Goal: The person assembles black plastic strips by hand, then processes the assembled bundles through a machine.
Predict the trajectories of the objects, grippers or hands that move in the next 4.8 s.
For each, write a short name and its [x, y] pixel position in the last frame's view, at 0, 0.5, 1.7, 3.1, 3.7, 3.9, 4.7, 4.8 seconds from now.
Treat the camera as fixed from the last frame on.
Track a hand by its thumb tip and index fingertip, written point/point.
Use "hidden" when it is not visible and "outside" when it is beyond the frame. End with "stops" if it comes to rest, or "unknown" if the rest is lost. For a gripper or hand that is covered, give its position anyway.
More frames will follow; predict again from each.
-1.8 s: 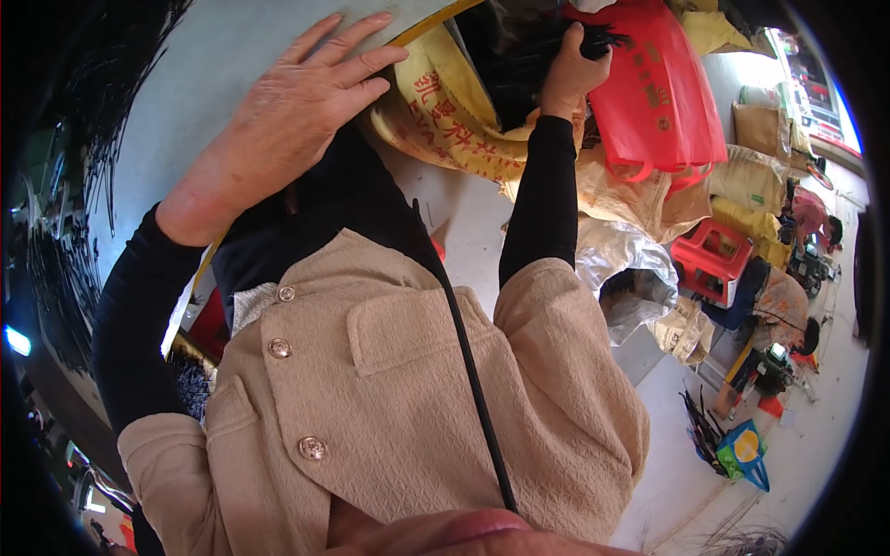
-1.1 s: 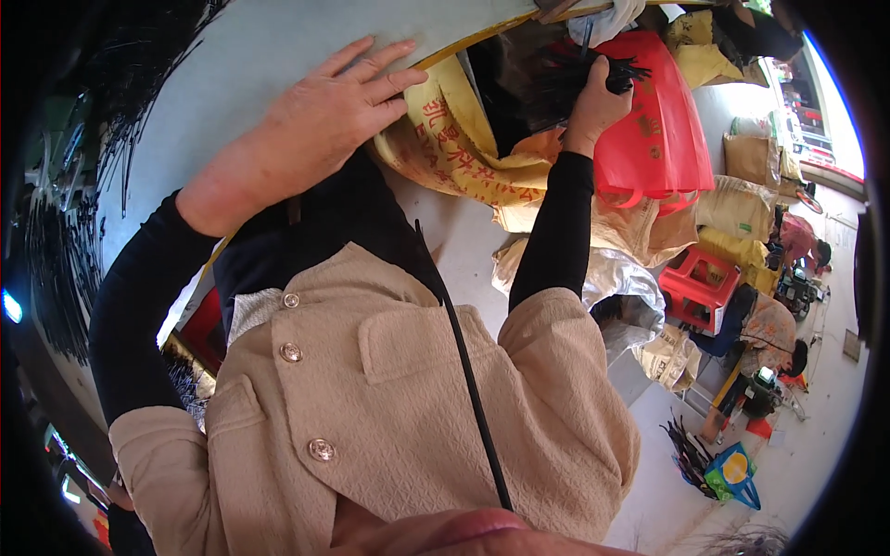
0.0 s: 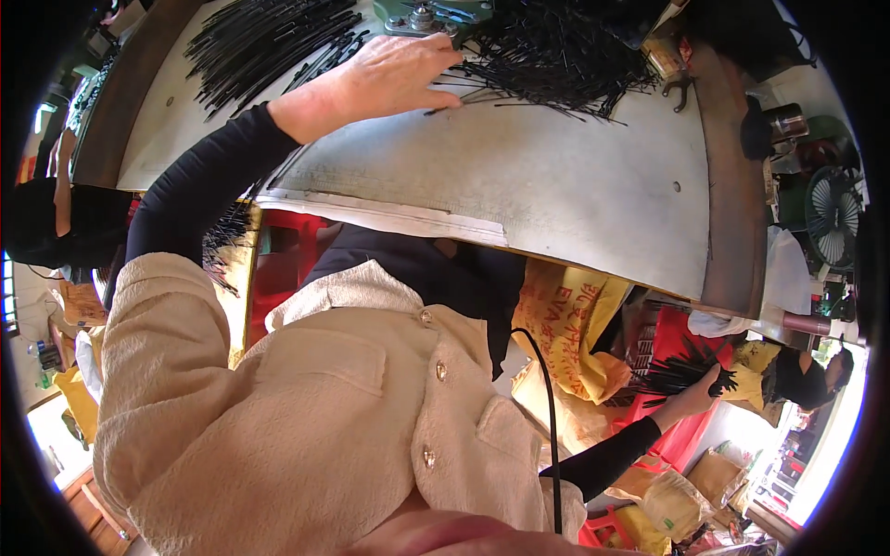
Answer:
bundle of short black strips: [687, 373] [690, 378] [677, 191] [388, 128] [390, 108] [390, 108] [413, 106] [414, 106]
left hand: [450, 87]/[457, 57] [524, 85]/[529, 71] [328, 103]/[340, 74] [351, 164]/[336, 148] [367, 154]/[342, 143] [362, 158]/[344, 147] [399, 149]/[415, 90] [396, 149]/[412, 91]
right hand: [718, 364]/[714, 369] [721, 364]/[716, 367] [673, 142]/[685, 131] [329, 100]/[332, 46] [429, 184]/[446, 72] [430, 206]/[438, 103] [456, 168]/[446, 120] [454, 164]/[447, 116]

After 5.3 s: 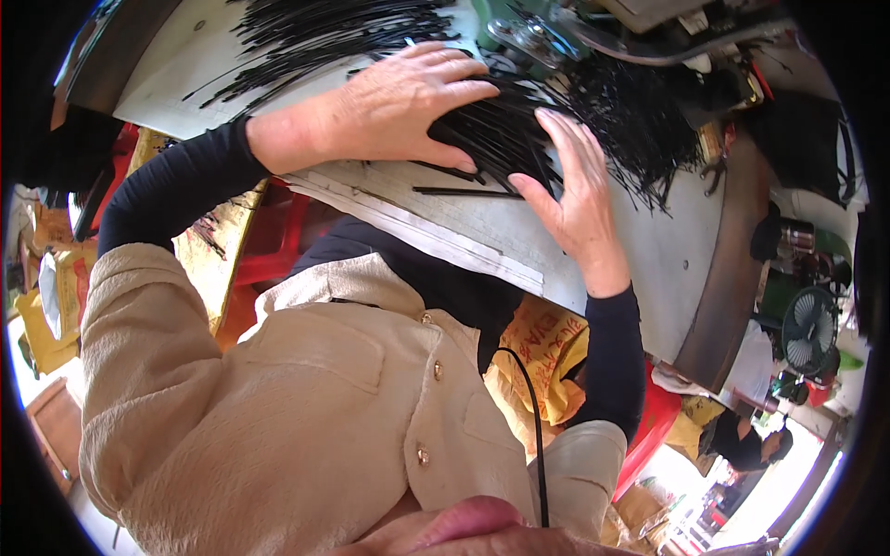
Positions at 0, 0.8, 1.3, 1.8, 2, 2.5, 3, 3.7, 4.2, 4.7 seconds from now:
bundle of short black strips: [494, 125] [446, 124] stops
left hand: [460, 155]/[495, 84] [406, 47]/[424, 35] [412, 60]/[418, 50] [391, 44]/[398, 33] [384, 43]/[385, 31] [349, 51]/[347, 23] [337, 20]/[335, 15] [337, 28]/[333, 24] [339, 29]/[333, 28] [392, 3]/[387, 4]
right hand: [517, 176]/[543, 115] [522, 161]/[539, 114] [475, 107]/[498, 69] [470, 117]/[495, 80] [471, 120]/[494, 88] [476, 119]/[491, 97] [481, 119]/[492, 97] stops

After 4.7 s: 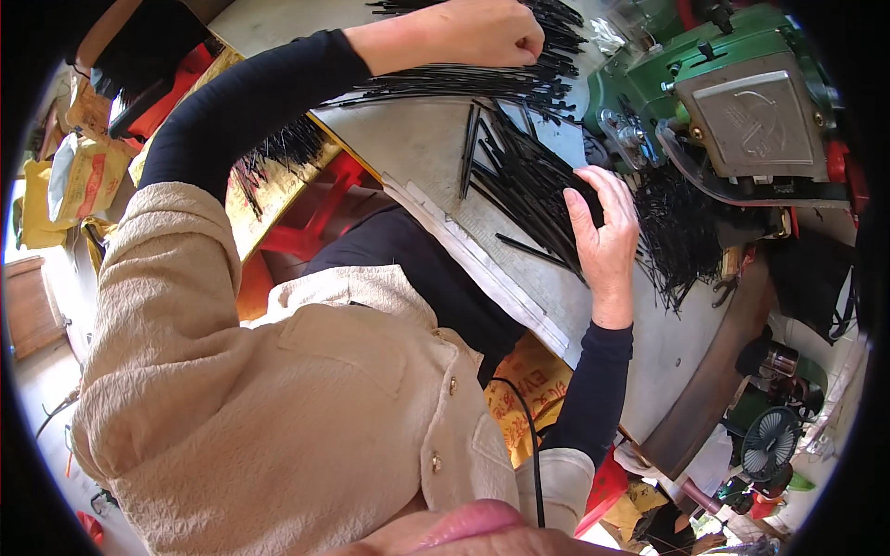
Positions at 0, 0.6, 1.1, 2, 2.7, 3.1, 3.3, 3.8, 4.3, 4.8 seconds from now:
bundle of long thin black ribs: hidden hidden hidden [251, 137] [240, 135] [239, 133] [231, 137] [243, 122] [227, 138] [213, 137]
left hand: [530, 54]/[522, 50] [327, 79]/[323, 65] [304, 80]/[301, 79] [241, 122]/[232, 143] [237, 113]/[244, 124] [234, 107]/[237, 119] [218, 114]/[224, 124] [247, 106]/[244, 118] [223, 111]/[227, 117] [212, 107]/[216, 116]
right hand: [568, 190]/[582, 174] [572, 189]/[585, 172] [582, 190]/[589, 174] [585, 185]/[590, 167] unknown

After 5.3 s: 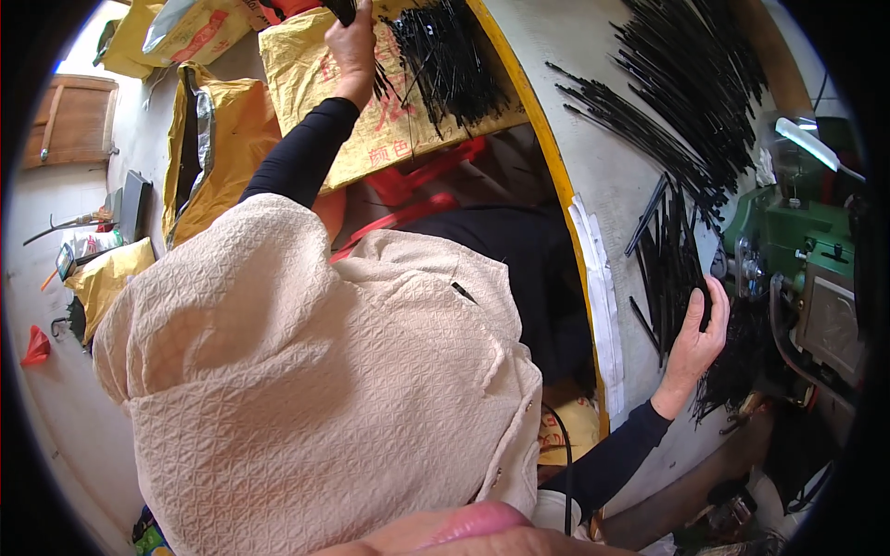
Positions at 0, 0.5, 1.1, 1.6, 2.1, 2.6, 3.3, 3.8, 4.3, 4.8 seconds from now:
bundle of short black strips: [669, 268] [669, 268] [669, 268] [669, 268] [669, 268] [669, 268] [669, 268] [680, 288] [690, 266] [693, 291]
bundle of long thin black ribs: [362, 28] outside outside outside outside [685, 140] hidden hidden hidden hidden

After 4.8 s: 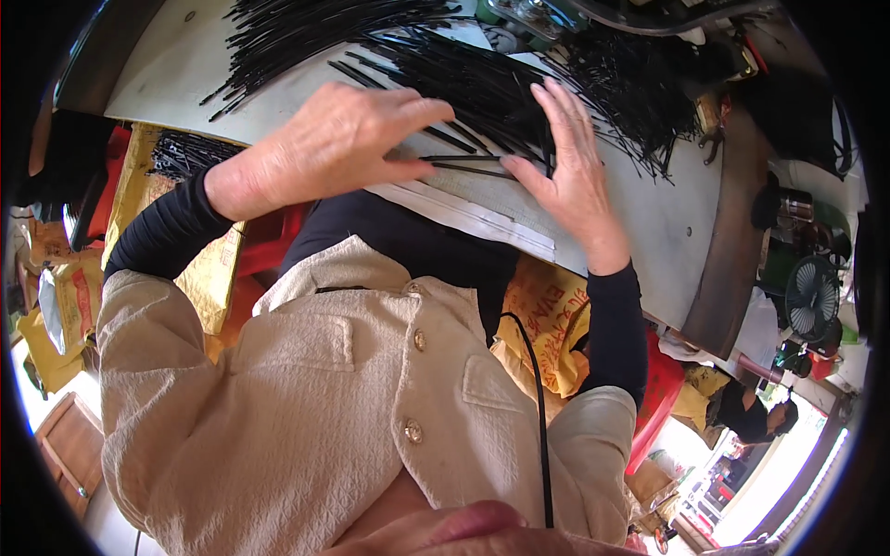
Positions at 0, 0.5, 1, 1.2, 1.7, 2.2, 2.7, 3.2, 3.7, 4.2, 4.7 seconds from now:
bundle of short black strips: [466, 89] [493, 96] stops
short black strip: hidden [536, 121] [526, 114] [528, 94] [514, 73] [519, 65] [523, 70] [520, 130] [444, 140] [487, 172] [487, 172]
short black strip: hidden hidden hidden hidden hidden [516, 60] [525, 56] [469, 31] [452, 64] hidden hidden
short black strip: [466, 168] [549, 172] stops
short black strip: hidden hidden hidden hidden hidden hidden hidden hidden [585, 148] [576, 140] [567, 152]
left hand: [418, 159]/[444, 109] [462, 131]/[449, 112] [507, 127]/[486, 111] [484, 101]/[467, 90] [473, 95]/[464, 83] [490, 74]/[485, 86] [493, 65]/[489, 89] [475, 29]/[475, 54] [463, 74]/[460, 62] [477, 176]/[504, 151] [490, 170]/[516, 156]
right hand: [505, 160]/[537, 86] [541, 133]/[558, 93] [540, 134]/[568, 93] [554, 120]/[583, 85] [557, 74]/[544, 67] [553, 69]/[543, 68] [555, 75]/[541, 66] [578, 169]/[577, 149] [467, 151]/[461, 126] [594, 156]/[597, 149] [590, 177]/[588, 159]

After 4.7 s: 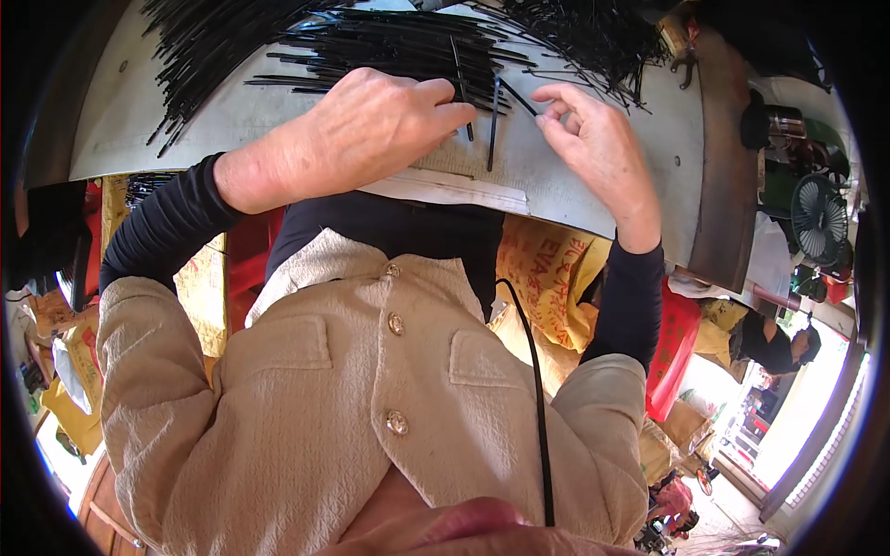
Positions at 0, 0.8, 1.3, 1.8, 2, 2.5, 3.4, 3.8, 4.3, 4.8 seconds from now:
short black strip: [494, 125] [494, 125] [478, 117] [465, 137] [406, 156] [364, 143] [389, 140] stops
short black strip: [519, 97] [509, 108] [490, 107] [485, 137] [427, 158] [361, 148] [370, 148] stops
short black strip: [462, 86] [462, 86] [448, 96] [418, 96] hidden hidden hidden hidden hidden hidden
short black strip: hidden hidden hidden hidden hidden hidden [474, 15] [481, 9] [448, 22] [455, 92]
left hand: [438, 133]/[462, 112] [396, 122]/[410, 101] [407, 120]/[409, 99] [403, 100]/[399, 84] [361, 78]/[357, 62] [408, 55]/[405, 41] [417, 36]/[419, 11] [435, 9]/outside [433, 1]/[436, 17] [457, 62]/[452, 78]
right hand: [552, 119]/[547, 101] [528, 146]/[512, 128] [505, 134]/[492, 116] [500, 149]/[502, 142] [459, 167]/[452, 155] [402, 155]/[391, 138] [503, 31]/[505, 25] [515, 36]/[514, 32] [469, 69]/[472, 55] [463, 40]/[456, 36]

